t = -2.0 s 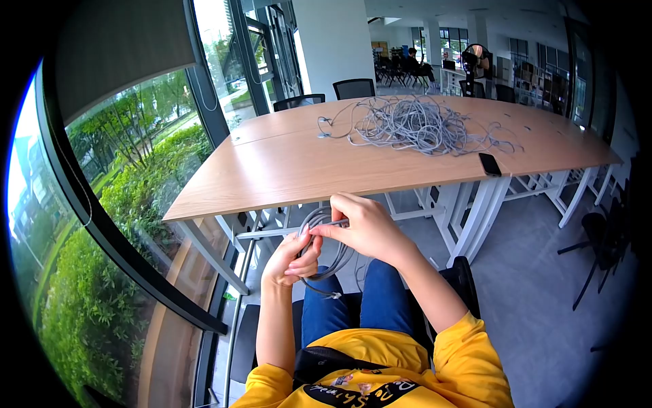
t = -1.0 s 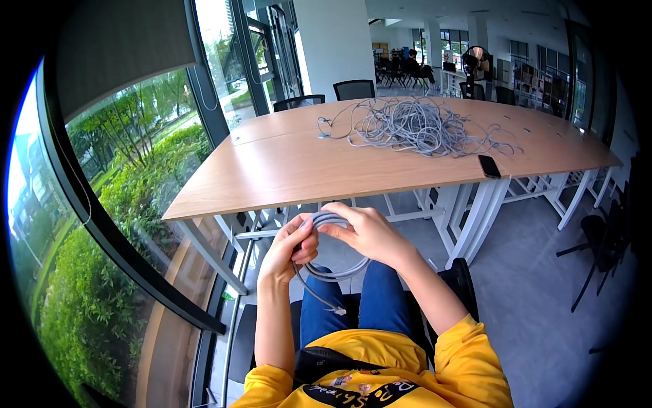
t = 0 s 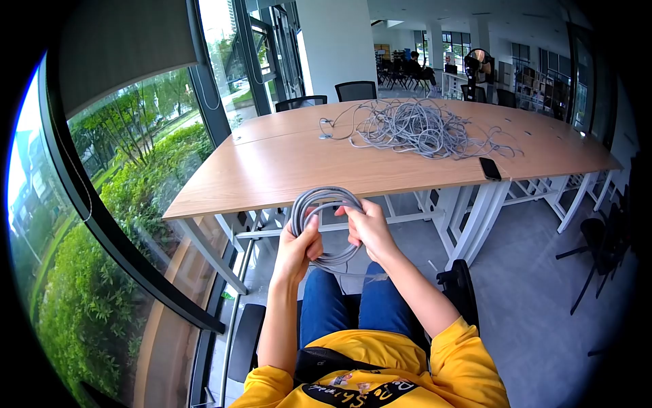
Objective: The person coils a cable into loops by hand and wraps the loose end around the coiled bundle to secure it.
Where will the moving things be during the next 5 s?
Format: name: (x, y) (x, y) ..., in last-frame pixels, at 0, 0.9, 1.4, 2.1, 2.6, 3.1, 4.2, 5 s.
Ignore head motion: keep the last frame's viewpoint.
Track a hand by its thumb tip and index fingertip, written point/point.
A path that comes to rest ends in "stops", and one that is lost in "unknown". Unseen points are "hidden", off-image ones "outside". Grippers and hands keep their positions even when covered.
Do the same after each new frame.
coiled gray network cable: (327, 226) (332, 228) (334, 230) (322, 244) (337, 250) (338, 244) (311, 233) (281, 214)
left hand: (312, 216)/(319, 215) (314, 220)/(298, 196) (317, 217)/(313, 199) (284, 214)/(304, 234) (307, 216)/(320, 238) (312, 212)/(322, 241) (278, 222)/(295, 193) (315, 217)/(313, 202)
right hand: (345, 205)/(339, 215) (347, 207)/(342, 216) (349, 208)/(344, 218) (346, 214)/(349, 226) (332, 233)/(336, 227) (336, 221)/(338, 225) (351, 223)/(339, 230) (334, 252)/(338, 250)

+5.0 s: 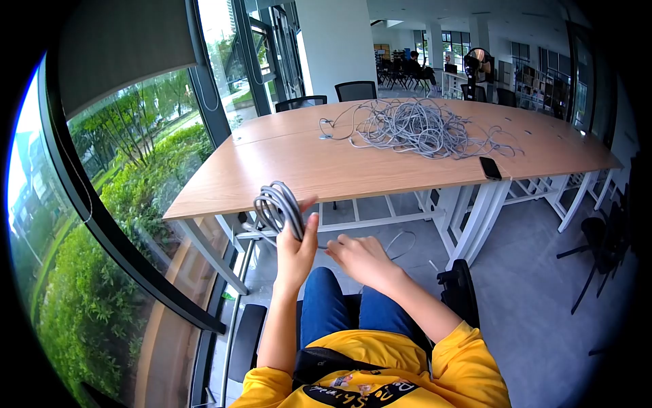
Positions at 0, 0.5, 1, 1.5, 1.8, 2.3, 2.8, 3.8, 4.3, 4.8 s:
coiled gray network cable: (280, 214) (289, 224) (300, 233) (325, 252) (324, 251) (293, 243) (277, 239) (267, 230) (265, 216) (263, 214)
left hand: (314, 218)/(312, 202) (328, 227)/(318, 235) (307, 216)/(313, 242) (306, 227)/(306, 256) (301, 226)/(295, 253) (257, 223)/(259, 251) (236, 229)/(249, 261) (260, 220)/(265, 242) (296, 211)/(290, 208) (283, 215)/(281, 219)
right hand: (334, 253)/(338, 250) (333, 255)/(337, 246) (334, 229)/(338, 237) (328, 227)/(337, 231) (336, 229)/(344, 224) (356, 217)/(358, 222) (345, 240)/(349, 243) (378, 157)/(359, 160) (344, 164)/(320, 178) (324, 200)/(315, 172)

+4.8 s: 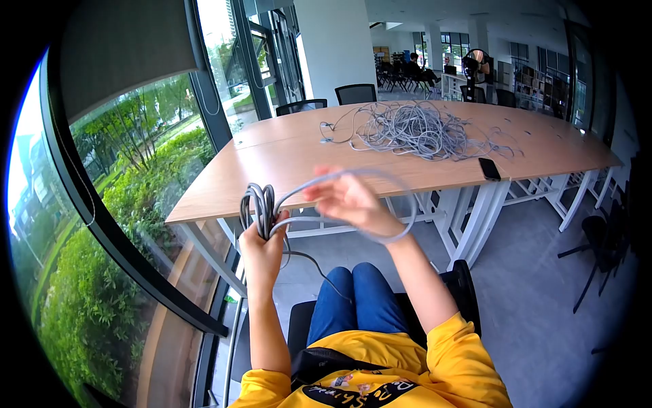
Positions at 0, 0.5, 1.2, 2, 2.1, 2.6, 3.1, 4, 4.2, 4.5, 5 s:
coiled gray network cable: (265, 217) (256, 223) (281, 238) (260, 241) (268, 242) (302, 247) (327, 262) (336, 261) (338, 261) stops
left hand: (284, 218)/(283, 222) (269, 215)/(270, 225) (281, 220)/(292, 231) (257, 223)/(268, 231) (239, 224)/(255, 227) (273, 220)/(284, 233) (293, 255)/(318, 268) (302, 231)/(317, 260) (298, 231)/(322, 251) (294, 238)/(353, 238) (331, 261)/(351, 233)
right hand: (324, 203)/(315, 176) (306, 268)/(320, 273) (347, 268)/(351, 267) (382, 234)/(385, 246) (390, 239)/(393, 247) (402, 232)/(404, 239) (351, 233)/(359, 231) (348, 217)/(349, 243) (348, 220)/(352, 242) (350, 220)/(352, 240) (349, 225)/(345, 225)

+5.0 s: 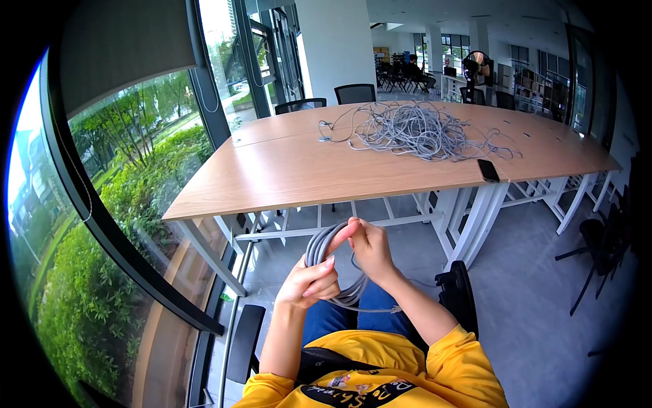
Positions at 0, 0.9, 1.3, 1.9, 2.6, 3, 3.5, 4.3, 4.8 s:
coiled gray network cable: (336, 264) (267, 237) (275, 236) (276, 230) (300, 233) (296, 237) (328, 258) (341, 262) (343, 248)
left hand: (328, 259)/(349, 231) (237, 232)/(240, 201) (236, 223)/(248, 195) (265, 221)/(267, 195) (336, 234)/(333, 251) (307, 226)/(313, 250) (309, 243)/(314, 270) (318, 235)/(324, 247) (319, 235)/(324, 242)
right hand: (347, 223)/(343, 223) (356, 233)/(358, 233) (366, 233)/(349, 203) (362, 248)/(345, 228) (335, 271)/(334, 265) (341, 243)/(345, 244) (330, 249)/(339, 232) (327, 236)/(342, 233) (335, 221)/(349, 224)

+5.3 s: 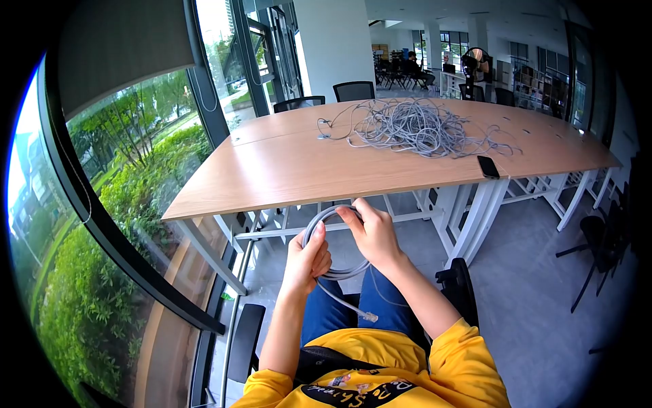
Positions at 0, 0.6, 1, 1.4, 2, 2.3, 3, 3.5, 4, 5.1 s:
coiled gray network cable: (337, 243) (339, 244) (337, 245) (342, 247) (334, 252) (322, 249) (265, 231) (282, 222) (303, 228) (333, 257)
left hand: (316, 222)/(320, 243) (301, 231)/(327, 242) (310, 224)/(323, 246) (308, 235)/(334, 256) (306, 245)/(339, 224) (286, 242)/(320, 214) (229, 233)/(235, 199) (297, 228)/(280, 199) (317, 228)/(328, 237) (305, 237)/(315, 266)
right hand: (339, 211)/(356, 218) (340, 216)/(352, 217) (342, 214)/(351, 213) (350, 206)/(364, 223) (345, 212)/(349, 221) (342, 221)/(340, 230) (350, 240)/(346, 241) (345, 259)/(342, 252) (335, 273)/(338, 268) (330, 240)/(353, 224)

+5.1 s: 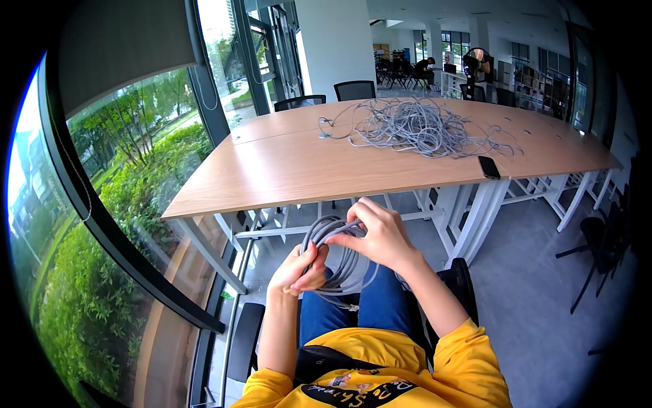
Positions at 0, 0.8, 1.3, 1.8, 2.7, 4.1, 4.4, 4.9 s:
left hand: (307, 236)/(316, 265) (306, 236)/(311, 266) (317, 235)/(323, 260) (304, 235)/(309, 257) (322, 227)/(328, 258) (313, 251)/(326, 262) (299, 248)/(324, 252) (304, 247)/(339, 266)
right hand: (332, 239)/(355, 223) (338, 224)/(344, 230) (342, 208)/(357, 228) (343, 217)/(338, 205) (367, 204)/(356, 238) (345, 224)/(348, 235) (340, 230)/(349, 237) (355, 213)/(362, 242)

